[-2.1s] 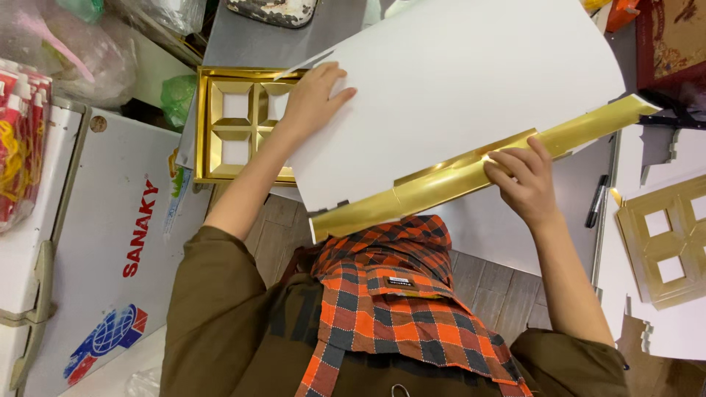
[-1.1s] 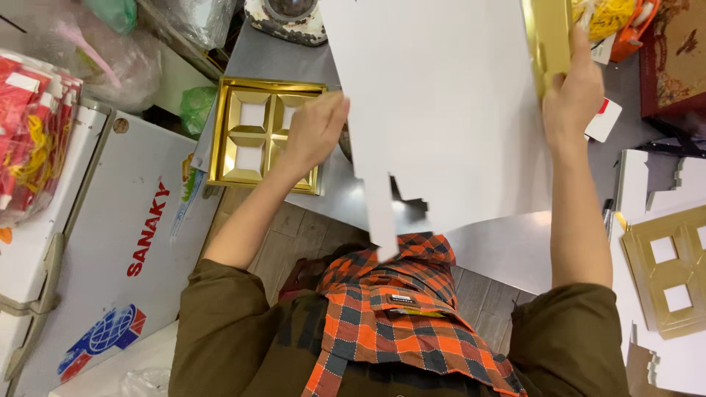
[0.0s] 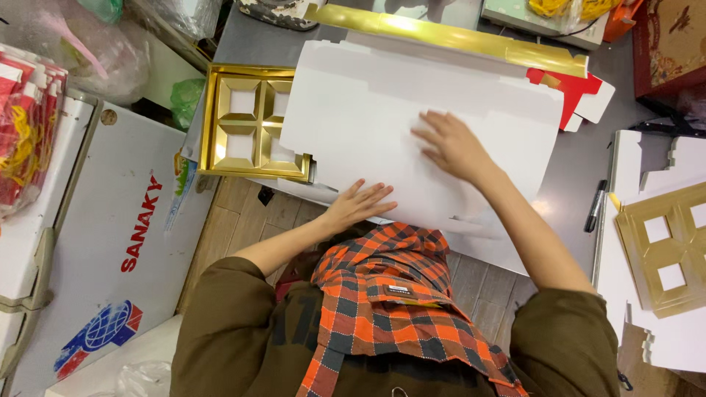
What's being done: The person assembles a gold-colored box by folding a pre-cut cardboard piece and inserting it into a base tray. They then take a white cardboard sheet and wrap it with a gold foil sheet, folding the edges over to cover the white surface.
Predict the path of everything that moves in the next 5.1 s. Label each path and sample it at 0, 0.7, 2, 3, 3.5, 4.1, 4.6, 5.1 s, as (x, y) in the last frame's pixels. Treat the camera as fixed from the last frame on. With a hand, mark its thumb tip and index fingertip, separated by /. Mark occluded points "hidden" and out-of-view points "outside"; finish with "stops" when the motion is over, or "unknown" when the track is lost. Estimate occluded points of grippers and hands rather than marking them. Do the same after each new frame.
white and gold pre-cut cardboard sheet: (421, 128) (422, 106) (412, 101) (402, 99) (403, 97) (401, 103) (404, 101) (406, 98)
left hand: (371, 202)/(396, 201) (381, 179)/(389, 167) (401, 155)/(397, 119) (386, 125)/(375, 88) (369, 77)/(368, 79) (401, 116)/(395, 112) (221, 53)/(220, 44) (394, 158)/(387, 108)
right hand: (424, 154)/(414, 130) (459, 187)/(437, 172) (407, 139)/(410, 107) (394, 146)/(425, 104) (392, 147)/(425, 107) (390, 146)/(421, 105) (392, 145)/(422, 104) (390, 166)/(412, 109)

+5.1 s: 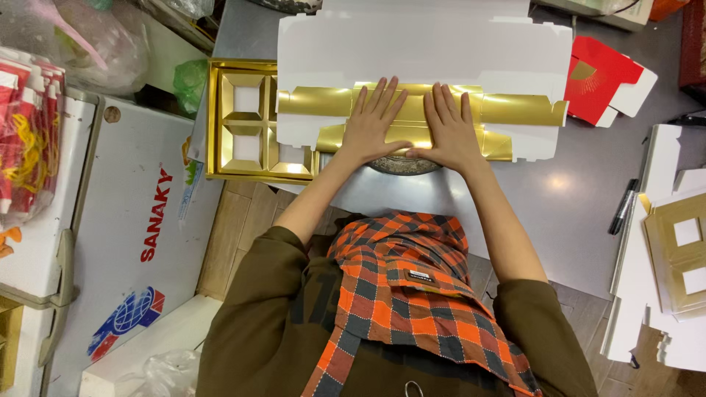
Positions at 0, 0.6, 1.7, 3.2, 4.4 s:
left hand: (409, 144)/(402, 90) (394, 156)/(399, 107) (389, 141)/(392, 133) (392, 174)/(391, 160) (391, 151)/(387, 131)
right hand: (404, 152)/(429, 91) (407, 153)/(426, 112) (425, 147)/(436, 139) (427, 177)/(437, 161) (432, 152)/(441, 140)

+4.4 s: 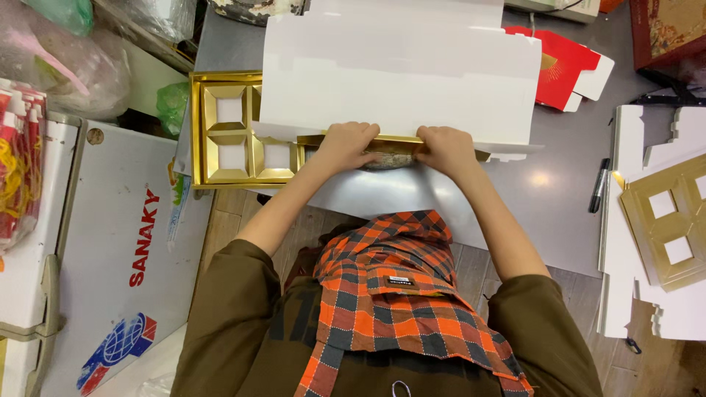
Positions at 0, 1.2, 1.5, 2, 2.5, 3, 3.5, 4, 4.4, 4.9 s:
white and gold pre-cut cardboard sheet: (399, 84) (419, 90) (416, 93) (417, 93) (410, 69) (391, 65) (388, 74) (389, 66) (394, 67) (395, 69)
left hand: (375, 157)/(370, 138) (442, 169)/(431, 153) (369, 162)/(378, 135) (327, 159)/(364, 138) (331, 147)/(341, 141) (350, 116)/(350, 80) (370, 152)/(375, 90) (369, 148)/(367, 118) (380, 142)/(370, 110) (374, 154)/(371, 132)
right hand: (415, 155)/(423, 141) (502, 93)/(501, 74) (482, 150)/(452, 123) (448, 217)/(416, 171) (468, 174)/(447, 157) (428, 135)/(435, 98) (385, 156)/(400, 98) (389, 147)/(399, 122) (406, 141)/(418, 105) (413, 153)/(418, 137)

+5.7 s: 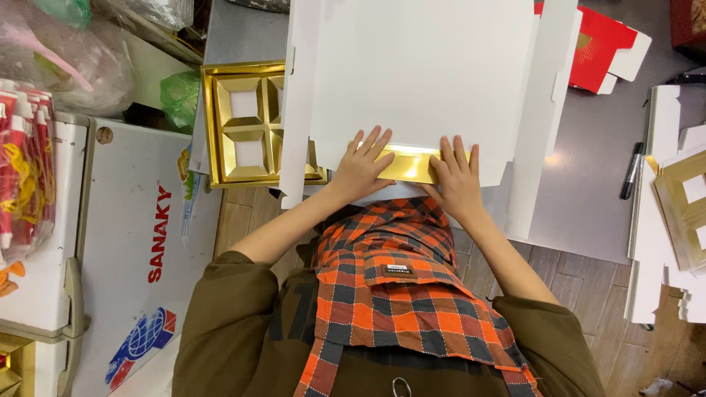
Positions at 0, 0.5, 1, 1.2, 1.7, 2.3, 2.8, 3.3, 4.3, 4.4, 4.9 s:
white and gold pre-cut cardboard sheet: (419, 71) (411, 72) (413, 68) (416, 66) (412, 61) (413, 55) (416, 46) (425, 42) (498, 32) (467, 23) (385, 63)
left hand: (393, 183)/(389, 156) (388, 184)/(383, 161) (389, 180)/(387, 170) (387, 181)/(388, 171) (389, 167)/(392, 154) (386, 148)/(382, 132) (398, 137)/(374, 116) (398, 114)/(379, 102) (355, 17)/(355, 9) (309, 36)/outside (283, 104)/(266, 81)
right hand: (419, 185)/(434, 156) (423, 192)/(430, 160) (425, 180)/(436, 154) (427, 175)/(435, 157) (432, 165)/(439, 149) (436, 147)/(440, 135) (432, 142)/(443, 125) (416, 121)/(437, 110) outside/(631, 33) (678, 64)/(596, 52) (443, 161)/(438, 170)

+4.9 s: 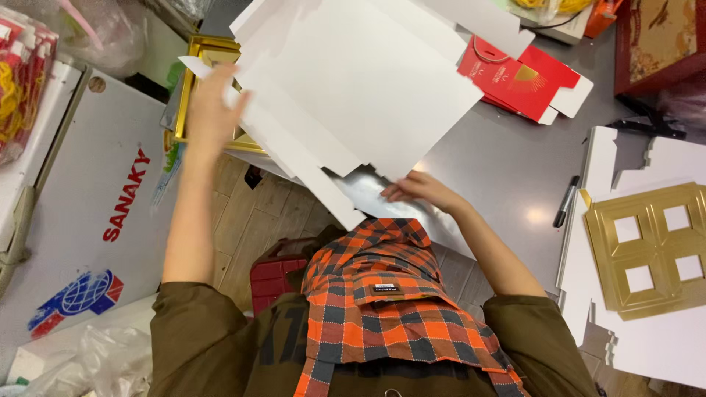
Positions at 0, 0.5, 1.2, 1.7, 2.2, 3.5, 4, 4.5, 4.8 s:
white and gold pre-cut cardboard sheet: (353, 77) (323, 86) (358, 53) (379, 41) (381, 49) (375, 45) (375, 48) (379, 51) (379, 53)
left hand: (247, 100)/(234, 75) (316, 167)/(358, 153) (290, 116)/(307, 105) (334, 97)/(349, 44) (345, 124)/(359, 58) (340, 137)/(339, 110) (343, 151)/(345, 117) (345, 147)/(347, 132) (344, 148)/(350, 133)
right hand: (399, 181)/(396, 188) (429, 138)/(401, 99) (425, 128)/(406, 116) (402, 116)/(407, 67) (376, 130)/(400, 71) (378, 136)/(388, 125) (370, 154)/(385, 129) (378, 153)/(384, 139) (381, 153)/(385, 136)

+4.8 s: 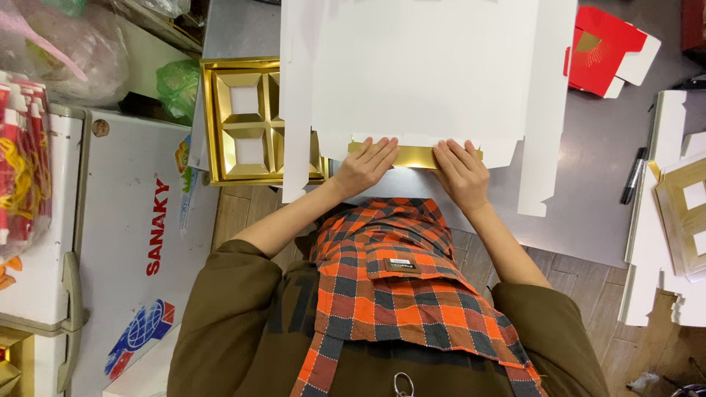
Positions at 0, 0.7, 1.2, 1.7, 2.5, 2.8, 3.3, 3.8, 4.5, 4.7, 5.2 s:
white and gold pre-cut cardboard sheet: (422, 57) (422, 48) (422, 48) (424, 74) (425, 88) (437, 99) (442, 79) (438, 71) (436, 83) (427, 81) (428, 87)
left hand: (390, 162)/(396, 146) (397, 142)/(389, 117) (390, 144)/(384, 118) (272, 42)/(264, 31) (328, 74)/(316, 52) (343, 99)/(334, 47) (348, 108)/(350, 60) (356, 95)/(359, 61) (370, 110)/(365, 69) (379, 112)/(369, 69) (366, 100)/(372, 63)
right hand: (431, 163)/(436, 146) (436, 138)/(444, 124) (430, 143)/(442, 125) (414, 192)/(412, 160) (390, 179)/(392, 158) (392, 90)/(403, 59) outside (433, 2)/outside (499, 113)/(489, 114) (462, 114)/(491, 105) (493, 117)/(516, 82)

